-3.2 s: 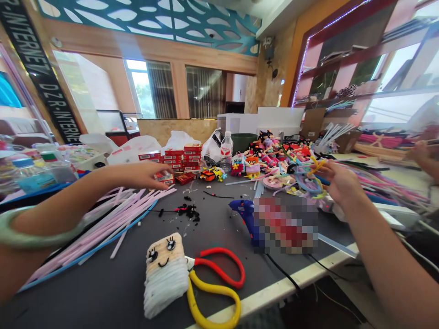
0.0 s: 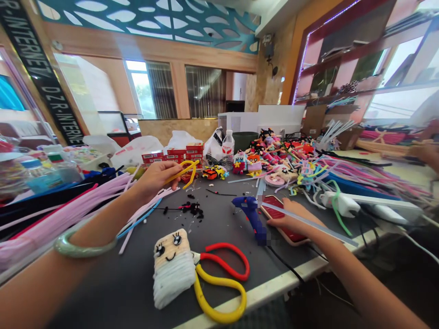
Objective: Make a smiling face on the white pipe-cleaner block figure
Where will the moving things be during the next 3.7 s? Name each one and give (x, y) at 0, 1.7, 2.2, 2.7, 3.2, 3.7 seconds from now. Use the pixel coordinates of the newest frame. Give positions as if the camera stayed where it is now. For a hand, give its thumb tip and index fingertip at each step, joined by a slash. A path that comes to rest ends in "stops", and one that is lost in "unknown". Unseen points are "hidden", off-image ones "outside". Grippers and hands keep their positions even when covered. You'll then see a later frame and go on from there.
yellow pipe cleaner: (188, 171) (196, 199) (200, 271) (195, 259) (199, 227) (199, 227)
left hand: (186, 168)/(181, 175) (201, 201)/(196, 204) (205, 250)/(199, 252) (161, 210)/(161, 208) (158, 201)/(153, 209) (160, 200)/(155, 211)
right hand: (274, 214)/(277, 207) (265, 271)/(259, 250) (214, 263)/(209, 275) (229, 280)/(217, 277) (238, 238)/(230, 233) (235, 247)/(227, 261)

